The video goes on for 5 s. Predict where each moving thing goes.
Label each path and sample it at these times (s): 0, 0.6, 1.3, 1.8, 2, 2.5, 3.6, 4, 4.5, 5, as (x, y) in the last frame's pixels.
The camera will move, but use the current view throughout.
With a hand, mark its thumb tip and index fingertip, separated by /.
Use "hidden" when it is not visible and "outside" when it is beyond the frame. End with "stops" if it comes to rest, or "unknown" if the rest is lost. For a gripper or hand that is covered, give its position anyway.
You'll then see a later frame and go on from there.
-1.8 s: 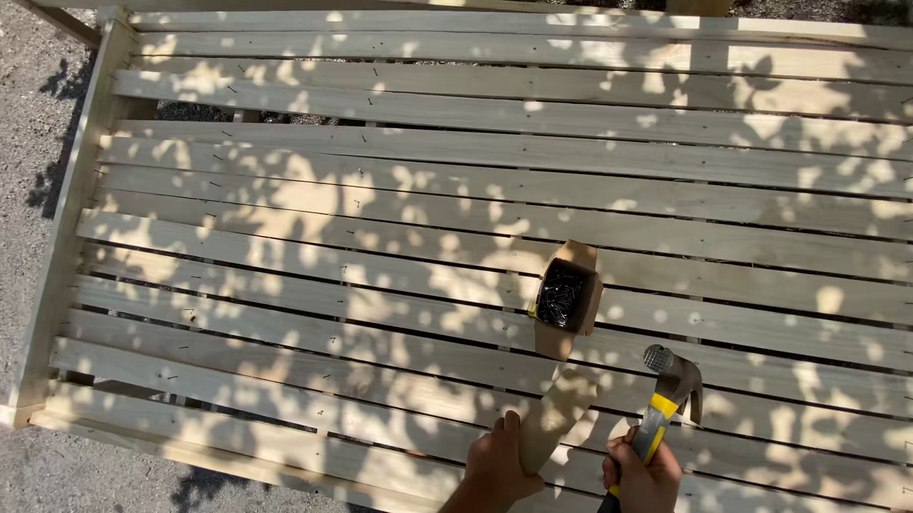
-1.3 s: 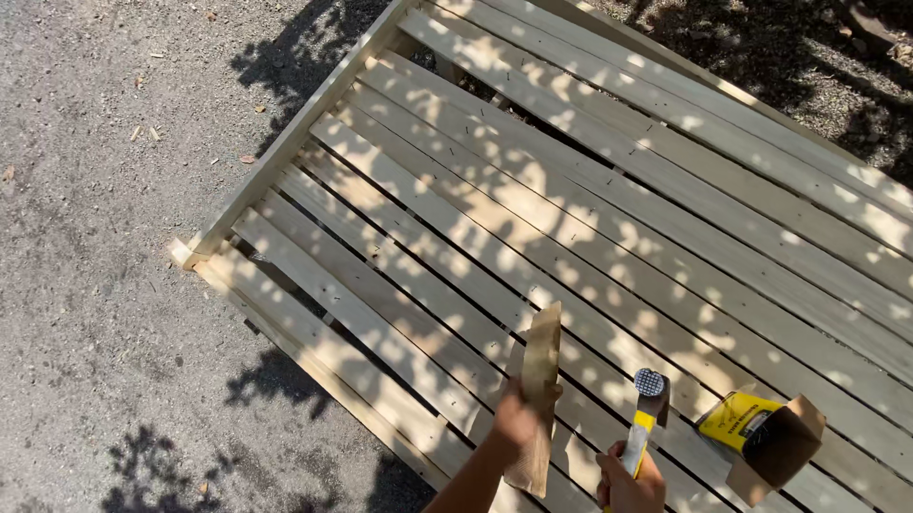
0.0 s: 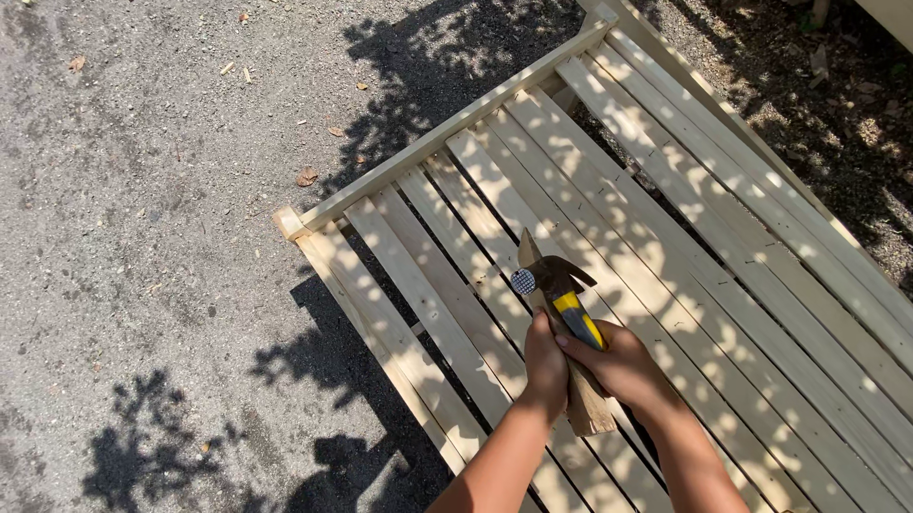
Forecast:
claw hammer with yellow and black handle: (585, 331) (582, 285) (526, 268) (498, 201) (481, 200) (451, 180) (467, 189) stops
tapered wooden wedge block: (564, 339) (526, 319) (480, 249) (472, 246) (485, 250) (485, 250) (485, 250) (486, 247) (473, 255) (473, 252)
long pale wooden slat: (435, 318) (435, 318) (435, 318) (435, 318) (435, 318) (435, 318) (404, 272) (378, 243) stops
left hand: (538, 312)/(566, 316) (533, 296)/(515, 305) (483, 279)/(459, 245) (428, 241)/(402, 225) (340, 287)/(302, 308) (375, 291)/(319, 309) (365, 278)/(332, 294) (352, 281)/(322, 296) (368, 263)/(355, 266) (370, 271)/(364, 262)
right hand: (565, 342)/(567, 351) (560, 287)/(575, 304) (517, 284)/(530, 290) (486, 208)/(496, 217) (475, 211)/(487, 208) (440, 193)/(442, 182) (408, 261)/(428, 251) (447, 250)/(443, 232) (461, 274)/(423, 252) (463, 266)/(424, 248)

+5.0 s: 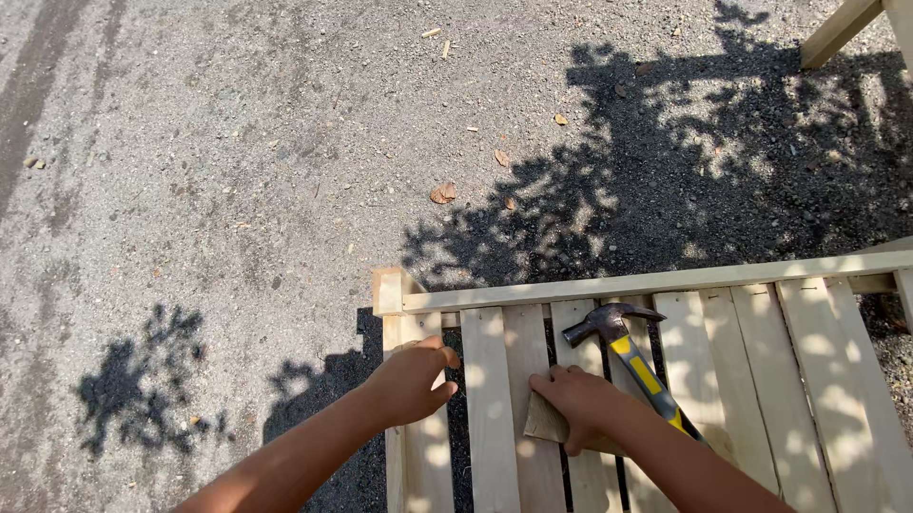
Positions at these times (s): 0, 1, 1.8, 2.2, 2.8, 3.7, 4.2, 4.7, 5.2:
claw hammer with yellow and black handle: (649, 380) (649, 380) (695, 408) (851, 469) (880, 448) (785, 371) (699, 380) (694, 409) (577, 364)
tapered wooden wedge block: (592, 423) (597, 368) (584, 386) (617, 389) (604, 403) (562, 387) (561, 385) (553, 381) (558, 455)
left hand: (451, 391)/(451, 369) (579, 419)/(585, 353) (575, 430)/(572, 380) (592, 432)/(591, 377) (577, 441)/(581, 389) (557, 427)/(556, 381) (553, 426)/(556, 380) (549, 426)/(550, 374) (538, 470)/(532, 399)
right hand: (571, 454)/(532, 383) (607, 421)/(617, 328) (685, 415)/(681, 406) (805, 481)/(809, 478) (849, 462)/(782, 488) (765, 387)/(758, 404) (733, 398)/(727, 426) (693, 402)/(663, 406) (555, 371)/(576, 372)

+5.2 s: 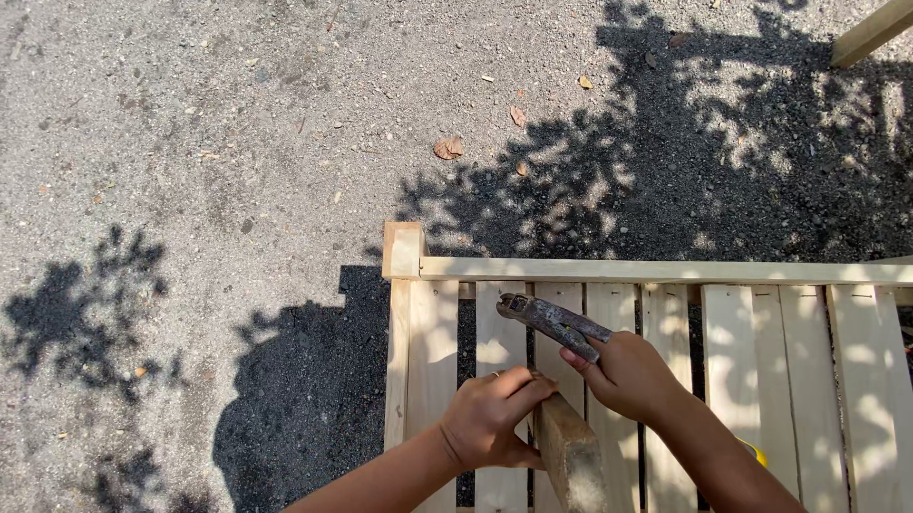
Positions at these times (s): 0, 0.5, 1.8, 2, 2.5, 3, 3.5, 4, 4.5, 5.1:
claw hammer with yellow and black handle: (592, 349) (663, 392) (674, 371) (675, 414) (681, 462) stops
tapered wooden wedge block: (568, 445) (555, 429) (566, 371) (587, 369) (580, 369) (576, 408) (591, 405) (597, 432) (633, 434) (677, 313)
long pale wooden slat: (501, 363) (501, 363) (501, 363) (501, 363) (501, 363) (501, 363) (501, 363) (499, 432) (506, 430) (507, 434)
left hand: (552, 463)/(556, 386) (547, 452)/(544, 371) (561, 421)/(549, 354) (576, 418)/(576, 347) (575, 421)/(580, 370) (564, 438)/(577, 381) (566, 438)/(567, 374) (500, 352)/(525, 335) (486, 346)/(518, 311) (518, 384)/(526, 375)
right hand: (568, 354)/(586, 356) (552, 348)/(564, 337) (657, 381)/(685, 369) (642, 372)/(665, 352) (608, 357)/(581, 327) (600, 419)/(565, 379) (639, 429)/(591, 386) (626, 473)/(621, 413) (651, 446)/(681, 408) (762, 329)/(800, 282)

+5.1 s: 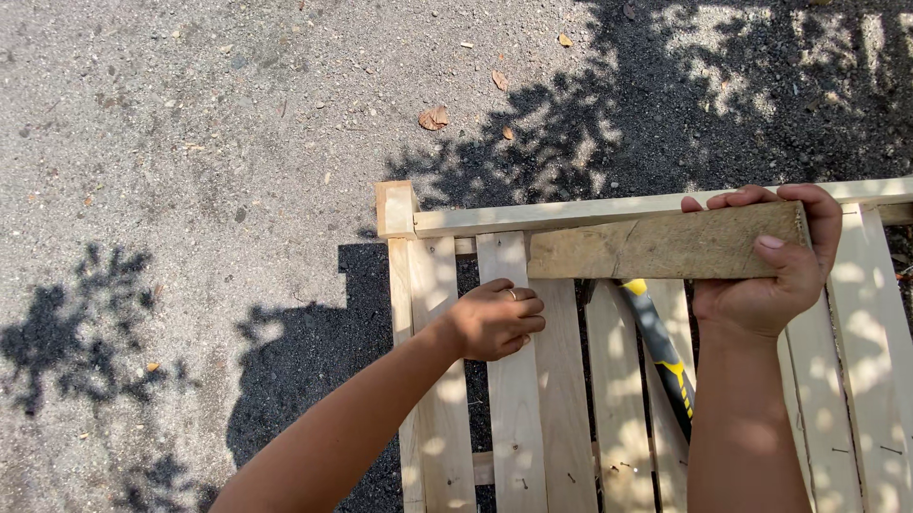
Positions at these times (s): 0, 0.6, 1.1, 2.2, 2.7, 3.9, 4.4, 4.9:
claw hammer with yellow and black handle: (656, 339) (656, 339) (656, 339) (799, 390) (738, 375) (571, 430) (604, 433) (708, 387)
tapered wooden wedge block: (668, 245) (641, 228) (637, 262) (639, 267) (640, 266) (638, 272) (634, 308) (644, 282)
left hand: (521, 339)/(528, 330) (527, 344)/(540, 327) (618, 288)/(622, 225) (610, 295)/(619, 240) (617, 293)/(621, 230) (623, 261)/(617, 240) (620, 276)/(615, 270) (626, 248)/(623, 250)
right hand: (749, 249)/(783, 198) (715, 215)/(738, 167) (760, 312)/(741, 226) (804, 380)/(776, 391) (748, 371)/(715, 384) (591, 420)/(557, 462) (609, 442)/(577, 469) (688, 364)/(718, 359)

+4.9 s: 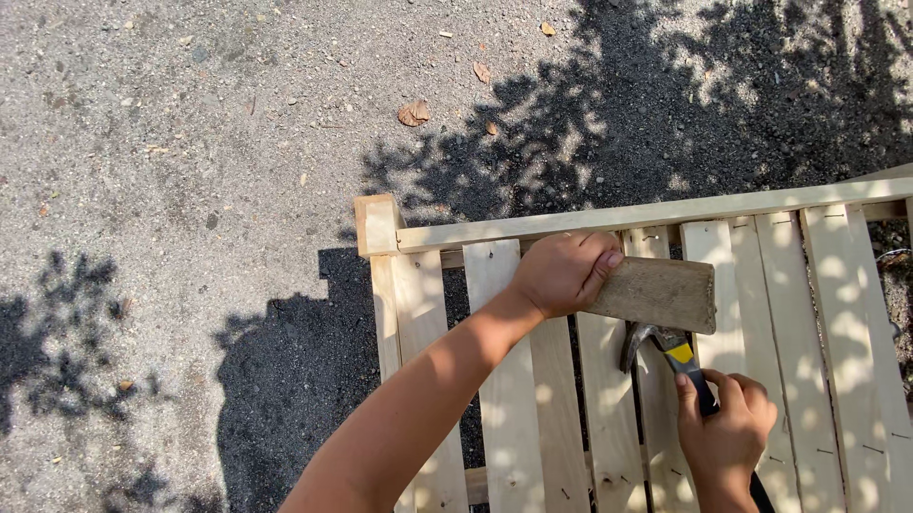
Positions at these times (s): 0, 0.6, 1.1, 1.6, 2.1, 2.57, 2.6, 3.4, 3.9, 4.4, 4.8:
claw hammer with yellow and black handle: (699, 392) (685, 379) (685, 379) (685, 379) (685, 379) (685, 379) (685, 379) (685, 379) (685, 379) (705, 417) (693, 426)
tapered wooden wedge block: (635, 289) (617, 259) (602, 277) (608, 270) (605, 263) (600, 259) (597, 256) (584, 278) (879, 201) (746, 376) (888, 448)
long pale wooden slat: (508, 388) (508, 388) (505, 373) (502, 366) (496, 362) (495, 362) (494, 363) (490, 352) (504, 344) (585, 347) (585, 347)
left hand: (617, 256)/(613, 256) (445, 245)/(453, 221) (481, 298)/(442, 298) (491, 287)/(464, 297) (484, 283)/(452, 295) (520, 305)/(452, 292) (519, 304)/(450, 292) (507, 306)/(472, 279) (495, 308)/(453, 280) (633, 391)/(637, 369) (629, 384)/(625, 377)
right hand: (678, 367)/(707, 361) (628, 233)/(618, 220) (610, 250)/(599, 240) (641, 235)/(631, 228) (634, 221)/(621, 221) (620, 220)/(609, 220) (618, 221)/(608, 221) (602, 270)/(589, 248) outside (735, 423)/(726, 399) (805, 469)/(825, 462)

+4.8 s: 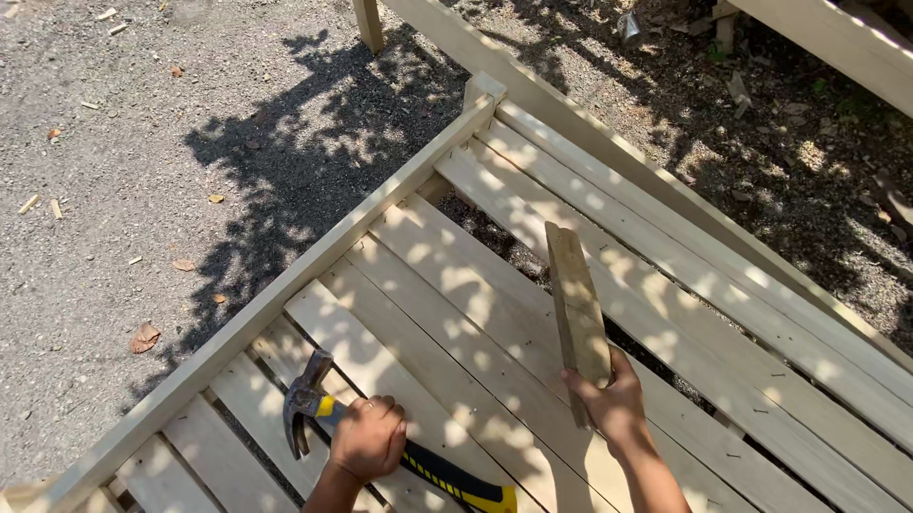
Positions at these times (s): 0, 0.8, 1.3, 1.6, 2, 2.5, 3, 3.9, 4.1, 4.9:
claw hammer with yellow and black handle: (392, 447) (499, 304) (526, 272) (554, 242) (528, 196) (532, 207) (525, 218) (527, 208) (532, 209) (531, 199)
tapered wooden wedge block: (578, 321) (652, 242) (725, 299) stops
left hand: (403, 425)/(400, 421) (482, 310)/(475, 311) (498, 295)/(487, 294) (518, 250)/(507, 255) (492, 201)/(484, 211) (502, 224)/(482, 196) (489, 249)/(477, 218) (503, 232)/(493, 206) (510, 226)/(498, 201) (505, 228)/(494, 214)
right hand: (566, 374)/(588, 351) (669, 305)/(701, 271) (614, 284)/(620, 259) (614, 289)/(619, 265) (613, 300)/(614, 267) (614, 311)/(616, 278) (606, 332)/(609, 297) (614, 310)/(615, 277) (620, 306)/(621, 273) (619, 315)/(619, 281)

